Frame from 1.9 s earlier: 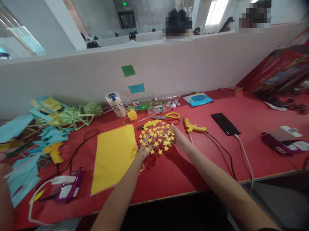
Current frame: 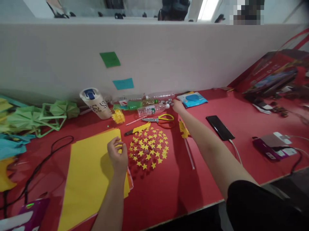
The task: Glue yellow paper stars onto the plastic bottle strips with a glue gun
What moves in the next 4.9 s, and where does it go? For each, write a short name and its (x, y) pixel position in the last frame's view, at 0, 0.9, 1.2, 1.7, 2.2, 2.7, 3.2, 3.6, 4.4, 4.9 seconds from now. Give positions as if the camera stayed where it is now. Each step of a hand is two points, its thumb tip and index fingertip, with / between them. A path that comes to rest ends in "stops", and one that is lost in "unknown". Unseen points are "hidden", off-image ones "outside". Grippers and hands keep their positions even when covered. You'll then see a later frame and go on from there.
clear plastic bottle strips with yellow stars: (149, 148) (149, 148) (149, 148) (149, 148) (149, 148) (149, 148) (149, 148) (149, 145) (147, 135) (126, 111)
small white LED light: (172, 103) (165, 127) (151, 142) (150, 133) (144, 134) (143, 135) (153, 131) (173, 142) (169, 142) (157, 129)
left hand: (124, 143)/(118, 138) (137, 142)/(133, 131) (149, 135)/(145, 129) (143, 130)/(140, 126) (143, 126)/(143, 129) (143, 128)/(141, 133) (128, 135)/(125, 128) (138, 161)/(135, 153) (149, 143)/(147, 138) (138, 123)/(141, 121)
right hand: (168, 103)/(171, 102) (164, 127)/(161, 123) (150, 139)/(140, 138) (151, 133)/(142, 129) (149, 133)/(147, 138) (147, 133)/(144, 139) (158, 129)/(156, 132) (166, 133)/(167, 135) (164, 132)/(162, 134) (159, 129)/(160, 135)

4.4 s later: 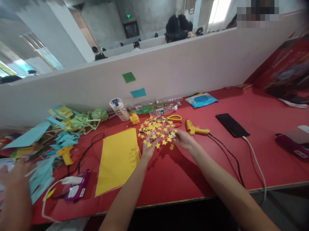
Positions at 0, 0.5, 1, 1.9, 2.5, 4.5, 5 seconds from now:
clear plastic bottle strips with yellow stars: (157, 132) (139, 111) (140, 111) (143, 112) (143, 112) hidden hidden
small white LED light: (174, 135) (159, 119) (156, 121) (156, 119) (156, 119) hidden hidden
left hand: (158, 137)/(157, 134) (147, 118)/(149, 117) (148, 118)/(154, 114) (152, 119)/(154, 114) (153, 120)/(155, 118) unknown
right hand: (170, 128)/(169, 130) (161, 121)/(162, 125) (158, 123)/(160, 129) (157, 121)/(158, 120) (158, 122)/(156, 122) unknown

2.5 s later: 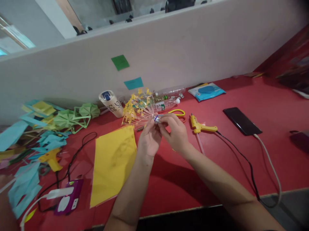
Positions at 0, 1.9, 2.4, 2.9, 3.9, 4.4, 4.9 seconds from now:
clear plastic bottle strips with yellow stars: (141, 109) hidden hidden (150, 113) (144, 109) stops

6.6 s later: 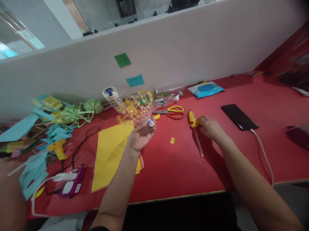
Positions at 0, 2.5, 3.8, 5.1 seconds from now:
clear plastic bottle strips with yellow stars: (138, 110) (149, 128) (135, 121) (136, 121)
small white LED light: (152, 123) (164, 138) (152, 135) (152, 134)
yellow hot glue gun: hidden (173, 139) (182, 143) (183, 129)
left hand: (148, 122)/(149, 117) (160, 136)/(162, 132) (145, 133)/(149, 126) (147, 132)/(150, 128)

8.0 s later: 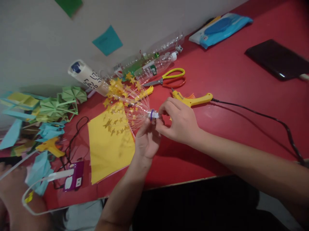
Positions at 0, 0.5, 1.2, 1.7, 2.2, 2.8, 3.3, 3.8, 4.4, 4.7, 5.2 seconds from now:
clear plastic bottle strips with yellow stars: (129, 105) (128, 104) (131, 104) (133, 104) (134, 105) (135, 106) stops
left hand: (148, 120)/(150, 114) (148, 119)/(151, 114) (149, 119)/(153, 115) (151, 120)/(153, 115) (152, 118)/(153, 115) (154, 117)/(154, 115) (157, 116)/(154, 115) (156, 119)/(154, 115) (155, 120)/(153, 116) (156, 120)/(154, 116) (156, 119)/(155, 118)
right hand: (160, 117)/(161, 119) (160, 117)/(161, 117) (159, 118)/(156, 115) (159, 118)/(160, 117) stops

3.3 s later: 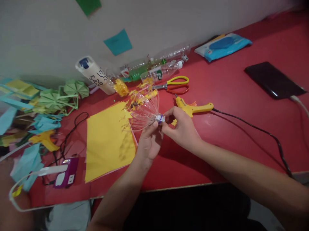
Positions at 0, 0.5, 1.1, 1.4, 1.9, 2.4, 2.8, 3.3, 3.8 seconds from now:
clear plastic bottle strips with yellow stars: (142, 109) (143, 107) (142, 109) (141, 109) (142, 109) (157, 91) (157, 93) (159, 91) (142, 109)
small white LED light: (162, 119) (161, 120) (161, 120) (161, 120) (162, 120) (173, 109) (172, 109) (174, 108) (163, 119)
left hand: (160, 119)/(158, 118) (160, 121)/(158, 117) (159, 123)/(157, 118) (160, 122)/(158, 119) (160, 121)/(158, 120) (158, 121)/(155, 116) (160, 121)/(152, 117) (159, 127)/(152, 114) (162, 122)/(160, 118)
right hand: (164, 123)/(166, 121) (164, 123)/(164, 119) (164, 123)/(164, 120) (165, 123)/(164, 120) (164, 124)/(164, 121) (173, 113)/(176, 109) (173, 113)/(177, 109) (174, 112)/(179, 108) (166, 123)/(166, 119)

